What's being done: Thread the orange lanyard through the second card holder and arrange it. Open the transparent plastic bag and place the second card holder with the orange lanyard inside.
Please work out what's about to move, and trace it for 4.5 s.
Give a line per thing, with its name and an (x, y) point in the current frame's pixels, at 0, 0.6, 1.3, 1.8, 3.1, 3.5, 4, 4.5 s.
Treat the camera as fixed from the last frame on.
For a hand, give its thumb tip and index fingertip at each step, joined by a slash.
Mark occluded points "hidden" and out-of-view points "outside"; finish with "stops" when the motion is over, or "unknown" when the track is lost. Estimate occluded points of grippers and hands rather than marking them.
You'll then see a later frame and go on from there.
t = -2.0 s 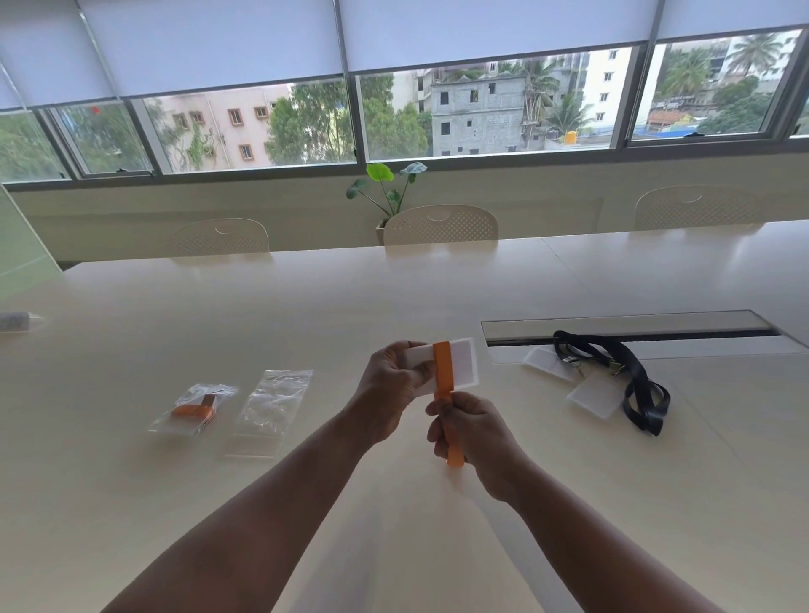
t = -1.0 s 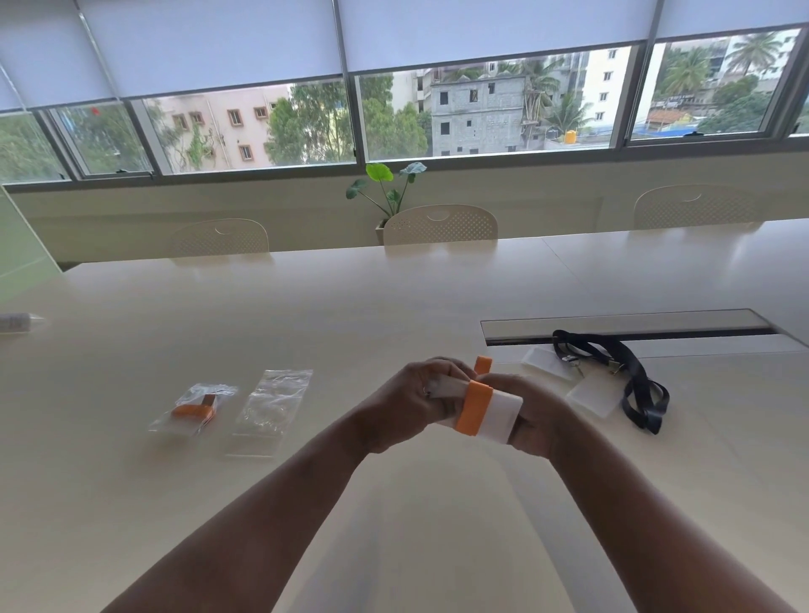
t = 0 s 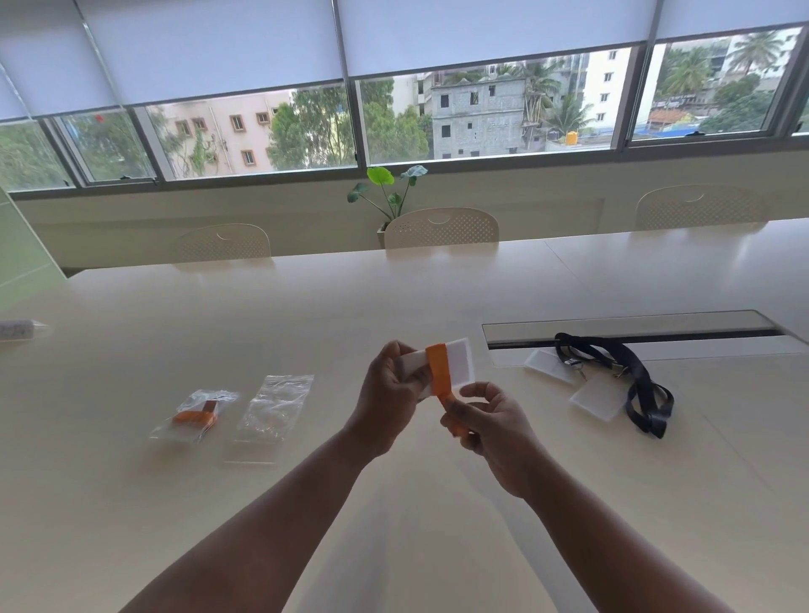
card holder with orange lanyard: (437, 369) (470, 405) (535, 416) (526, 414) (519, 413) (523, 414) stops
left hand: (425, 371)/(417, 367) (456, 423)/(464, 419) (509, 460)/(499, 413) (523, 459)/(514, 413) (498, 450)/(501, 410) (493, 445)/(495, 407) (433, 443)/(436, 416) (300, 458)/(308, 436)
right hand: (443, 399)/(459, 393) (475, 400)/(468, 405) (552, 407)/(545, 406) (543, 405)/(541, 404) (507, 424)/(522, 404) (513, 422)/(530, 398) (474, 444)/(479, 415) (379, 441)/(388, 421)

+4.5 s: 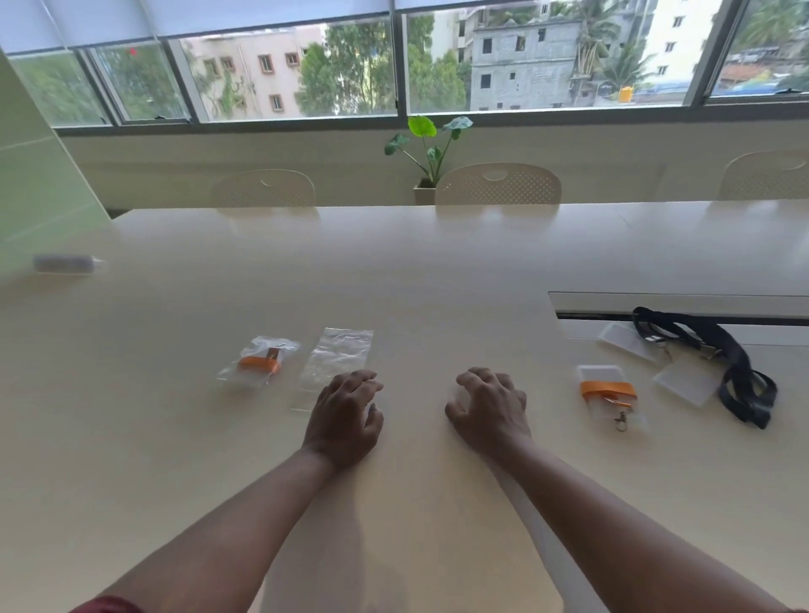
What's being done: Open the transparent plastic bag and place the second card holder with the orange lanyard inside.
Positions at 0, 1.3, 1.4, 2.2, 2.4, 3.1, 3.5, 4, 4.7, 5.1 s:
transparent plastic bag: (329, 373) (325, 374) (328, 376) (444, 392) (489, 394) (462, 374) (470, 381) (470, 390) (467, 397) (471, 408)
left hand: (371, 413)/(377, 391) (322, 390)/(323, 381) (324, 392)/(326, 383) (390, 420)/(415, 395) (458, 420)/(463, 395) (480, 406)/(492, 380) (474, 415)/(487, 401) (480, 400)/(476, 403) (469, 402)/(462, 417) (468, 401)/(470, 408)
right hand: (451, 404)/(457, 384) (352, 391)/(375, 373) (358, 385)/(375, 361) (470, 400)/(471, 394) (502, 409)/(508, 406) (496, 384)/(492, 388) (491, 387)/(494, 394) (481, 403)/(486, 412) stops

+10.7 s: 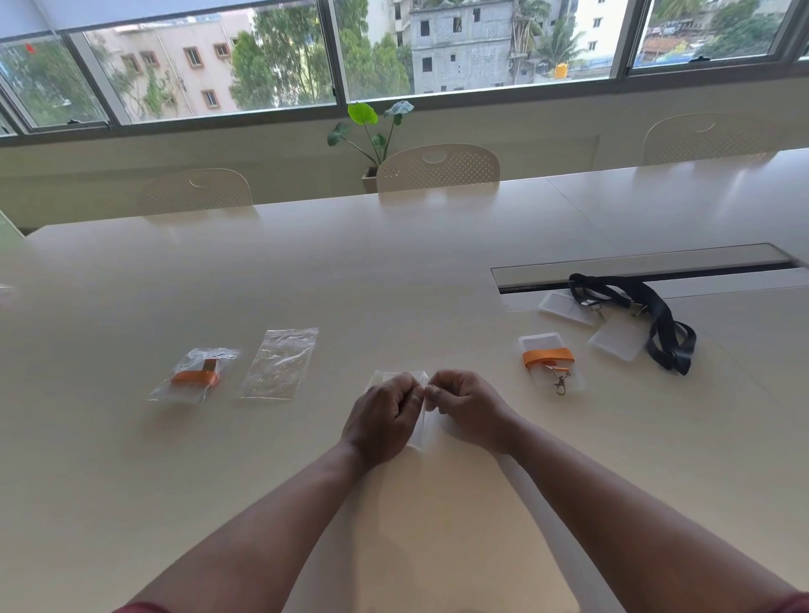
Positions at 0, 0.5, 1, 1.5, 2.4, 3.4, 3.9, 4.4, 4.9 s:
transparent plastic bag: (412, 386) (411, 385) (410, 385) (420, 395) (410, 358) (407, 360) stops
right hand: (425, 390)/(429, 407) (428, 395)/(439, 408) (430, 397)/(448, 409) (436, 390)/(453, 405) (428, 389)/(440, 407) (436, 384)/(448, 396) (430, 387)/(444, 405) (447, 385)/(458, 401) (440, 385)/(447, 388)

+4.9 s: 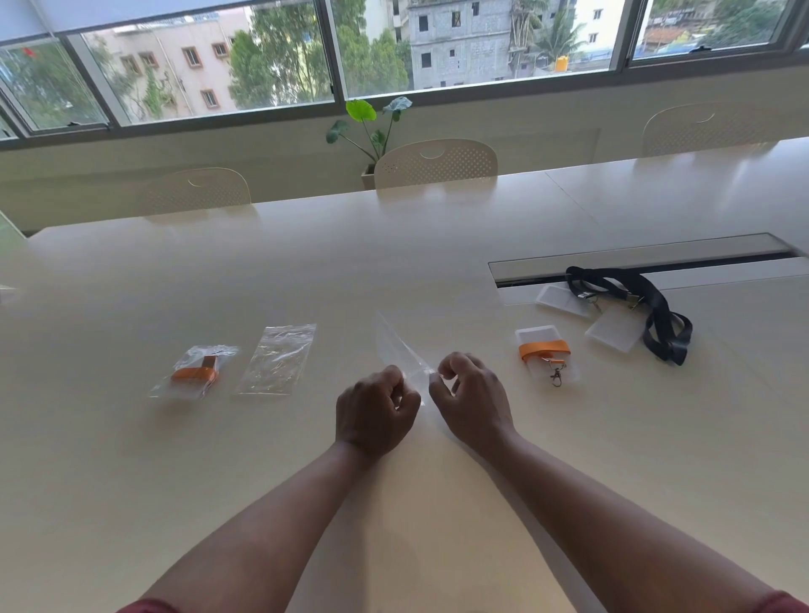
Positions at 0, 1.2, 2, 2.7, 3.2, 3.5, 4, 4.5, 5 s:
transparent plastic bag: (404, 359) (418, 360) (416, 362) (419, 360) (415, 360) (416, 357) (420, 358) (425, 359) (434, 381)
left hand: (404, 389)/(390, 401) (412, 386)/(404, 382) (407, 382)/(411, 367) (395, 379)/(391, 372) (398, 376)/(391, 377) (411, 379)/(395, 383) (398, 385)/(386, 382) (438, 402)/(397, 358) (445, 416)/(419, 341)
right hand: (436, 378)/(443, 381) (429, 384)/(441, 388) (430, 384)/(440, 389) (442, 377)/(449, 371) (434, 381)/(439, 369) (429, 379)/(434, 369) (446, 376)/(449, 368) stops

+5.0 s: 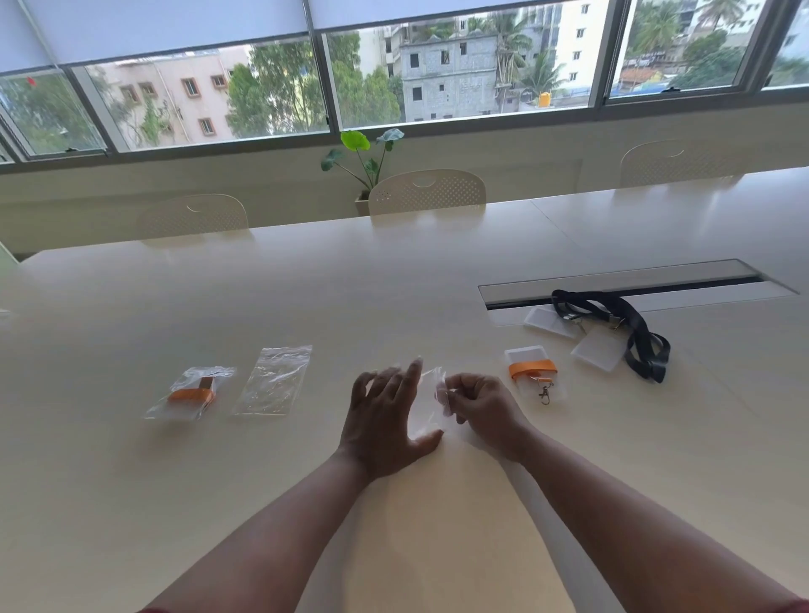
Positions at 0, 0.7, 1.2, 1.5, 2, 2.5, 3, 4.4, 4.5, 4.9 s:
card holder with orange lanyard: (533, 373) (533, 373) (533, 373) (533, 373) (534, 371) (525, 373) (509, 368) (491, 352) (492, 352) (473, 376)
transparent plastic bag: (427, 399) (420, 392) (426, 394) (433, 394) (497, 371) (499, 381) (482, 386) (435, 376) (434, 378) (428, 387)
left hand: (439, 433)/(413, 361) (422, 421)/(415, 365) (448, 427)/(430, 362) (454, 417)/(442, 376) (532, 365)/(522, 368) (526, 360)/(530, 360) (507, 356)/(515, 356) (461, 400)/(443, 361) (448, 408)/(435, 363) (439, 422)/(431, 367)
right hand: (438, 390)/(436, 395) (440, 408)/(443, 411) (436, 416)/(436, 416) (489, 366)/(486, 359) (551, 361)/(557, 368) (520, 369)/(534, 373) (512, 364)/(519, 355) (498, 346)/(510, 346) (498, 345)/(509, 345) (474, 365)/(487, 359)

